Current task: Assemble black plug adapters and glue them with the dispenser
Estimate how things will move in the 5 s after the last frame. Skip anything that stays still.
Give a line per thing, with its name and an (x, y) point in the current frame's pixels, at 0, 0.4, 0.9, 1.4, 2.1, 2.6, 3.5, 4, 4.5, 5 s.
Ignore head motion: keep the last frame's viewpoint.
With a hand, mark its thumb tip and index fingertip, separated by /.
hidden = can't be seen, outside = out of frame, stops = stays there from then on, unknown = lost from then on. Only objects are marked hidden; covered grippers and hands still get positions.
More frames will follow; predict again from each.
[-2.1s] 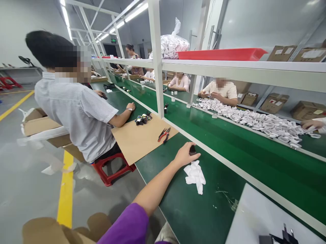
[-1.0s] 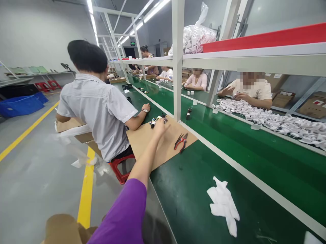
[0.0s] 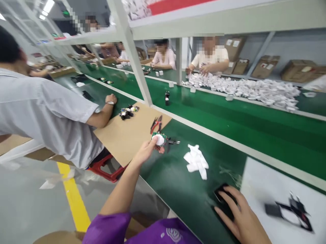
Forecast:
black adapter casing: (223, 199) outside outside (277, 218) (225, 190) (250, 204) (263, 215) (265, 221) (276, 212) (269, 206)
circuit board with wired plug cap: (160, 140) (256, 209) (315, 235) (267, 217) (303, 218) (285, 211) (286, 211) (295, 221) (309, 220) (294, 214)
left hand: (158, 136)/(163, 147) (255, 193)/(245, 222) outside/(296, 201) (274, 195)/(274, 208) (231, 207)/(232, 173) (242, 208)/(252, 197) (281, 210)/(274, 202) (280, 197)/(265, 195) (290, 237)/(283, 190) (286, 229)/(286, 196)
right hand: (223, 209)/(219, 195) (259, 242)/(285, 217) outside (289, 241)/(302, 221) (306, 234)/(307, 205) (291, 223)/(289, 198) (297, 227)/(281, 197) (293, 232)/(290, 204) (304, 228)/(308, 203) (287, 224)/(303, 203)

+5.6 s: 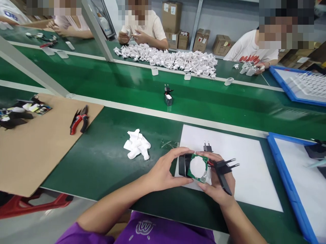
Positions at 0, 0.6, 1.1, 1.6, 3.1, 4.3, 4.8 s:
black adapter casing: (184, 165) (184, 167) (184, 167) (184, 169) (183, 159) (192, 147) (191, 153)
circuit board with wired plug cap: (198, 167) (196, 171) (195, 171) (194, 172) (188, 160) (193, 146) (193, 150)
black plug adapter: (168, 96) (168, 96) (168, 96) (168, 96) (168, 96) (232, 174) (248, 180)
left hand: (191, 183)/(190, 151) (190, 187)/(191, 152) (189, 187)/(191, 153) (188, 188)/(191, 154) (187, 171)/(186, 148) (194, 157)/(194, 132) (195, 164)/(192, 135)
right hand: (198, 181)/(204, 157) (195, 182)/(200, 160) (192, 183)/(199, 160) (193, 185)/(199, 160) (206, 173)/(201, 151) (221, 167)/(222, 159) (252, 164)/(248, 155)

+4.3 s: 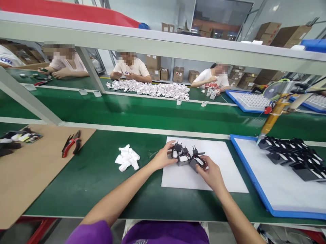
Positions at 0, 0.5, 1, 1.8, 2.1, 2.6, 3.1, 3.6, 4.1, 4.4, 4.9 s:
black adapter casing: (175, 153) (174, 158) (175, 160) (183, 165) (190, 166) (191, 165) (201, 164) (174, 166) (173, 168) (172, 167) (177, 140)
circuit board with wired plug cap: (175, 152) (175, 155) (175, 158) (183, 164) (190, 165) (191, 164) (200, 164) (174, 166) (172, 168) (172, 166) (176, 139)
gold glue dispenser: (273, 117) (273, 117) (271, 117) (244, 103) (243, 105) (244, 102) (243, 102) (247, 108) (249, 114) stops
left hand: (177, 161)/(175, 141) (177, 165)/(173, 143) (170, 156)/(170, 153) (185, 170)/(182, 163) (191, 171)/(187, 161) (191, 170)/(187, 160) (202, 169)/(194, 164) (176, 170)/(176, 160) (174, 174)/(173, 166) (174, 174)/(174, 165) (178, 142)/(176, 137)
right hand: (197, 164)/(199, 159) (214, 155)/(213, 151) (258, 134)/(262, 131) (229, 111)/(214, 115) (223, 113)/(209, 120) (223, 112)/(211, 112) (221, 113)/(209, 122) (232, 119)/(228, 117) (231, 123)/(233, 117) (232, 122)/(236, 116) (233, 120)/(236, 116)

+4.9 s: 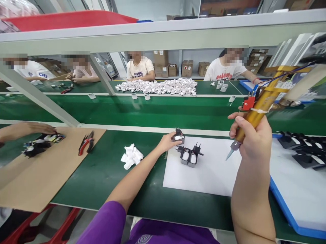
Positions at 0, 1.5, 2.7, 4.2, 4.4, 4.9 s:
black plug adapter: (194, 157) (197, 151) (190, 160) (198, 163) (198, 164) (187, 163)
gold glue dispenser: (260, 107) (259, 105) (223, 106) hidden hidden (245, 105)
left hand: (181, 141)/(179, 135) (196, 160)/(199, 146) (196, 167)/(194, 158) (206, 170)/(200, 161) (207, 170)/(201, 160) (191, 169)/(190, 158)
right hand: (238, 118)/(242, 112) (234, 117)/(242, 113) (218, 117)/(213, 114) (213, 114)/(207, 125) (217, 114)/(206, 116) (238, 115)/(240, 113)

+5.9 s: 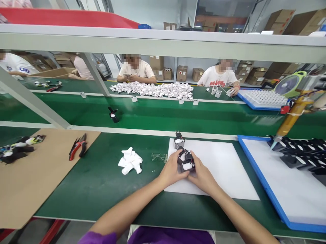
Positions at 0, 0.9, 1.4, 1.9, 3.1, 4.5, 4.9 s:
black adapter casing: (179, 142) (179, 144) (183, 150) (180, 150) (285, 176) hidden hidden
circuit board with wired plug cap: (179, 140) (179, 142) (183, 148) (181, 149) hidden hidden hidden
black plug adapter: (183, 156) (185, 150) (191, 148) (186, 150) (289, 175) hidden hidden
black plug adapter: (187, 165) (189, 156) (199, 149) (191, 149) (294, 174) hidden hidden
black plug adapter: (114, 115) (114, 115) (114, 115) (114, 115) (114, 115) (167, 117) (174, 121)
gold glue dispenser: (292, 118) (292, 118) (292, 118) (292, 118) (292, 118) (292, 118) (279, 117)
left hand: (187, 171)/(183, 150) (179, 143)/(179, 142) (180, 162)/(177, 148) (178, 135)/(188, 138) (183, 136)/(191, 143) (173, 125)/(163, 114) (177, 129)/(171, 111)
right hand: (188, 174)/(191, 152) (188, 163)/(190, 145) (197, 158)/(200, 140) (183, 158)/(197, 139) (276, 180)/(297, 164) (302, 138)/(300, 129) (263, 133)/(257, 129)

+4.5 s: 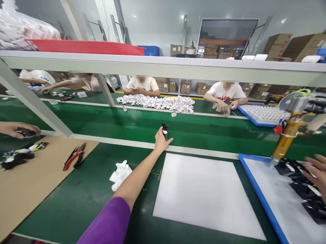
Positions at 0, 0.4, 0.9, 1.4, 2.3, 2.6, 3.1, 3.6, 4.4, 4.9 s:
black plug adapter: (165, 131) (170, 137) (176, 175) (182, 185) (189, 186) (193, 188) (184, 180) (175, 178) (164, 169) (161, 169)
gold glue dispenser: (287, 138) (278, 142) (239, 134) (227, 129) (227, 131) (226, 132) (231, 134) (249, 132) (252, 131) (249, 133)
left hand: (172, 139)/(163, 127) (175, 143)/(170, 125) (173, 183)/(181, 165) (187, 191)/(184, 178) (194, 192)/(192, 177) (201, 192)/(194, 180) (189, 185)/(187, 171) (178, 185)/(176, 175) (161, 162)/(168, 167) (161, 165)/(167, 167)
right hand: (312, 166)/(309, 154) (264, 157)/(258, 152) (221, 144)/(212, 136) (212, 135)/(201, 133) (214, 137)/(202, 134) (210, 137)/(201, 143) (225, 140)/(209, 134) (239, 139)/(233, 134) (235, 139)/(235, 134) (235, 140)/(237, 135)

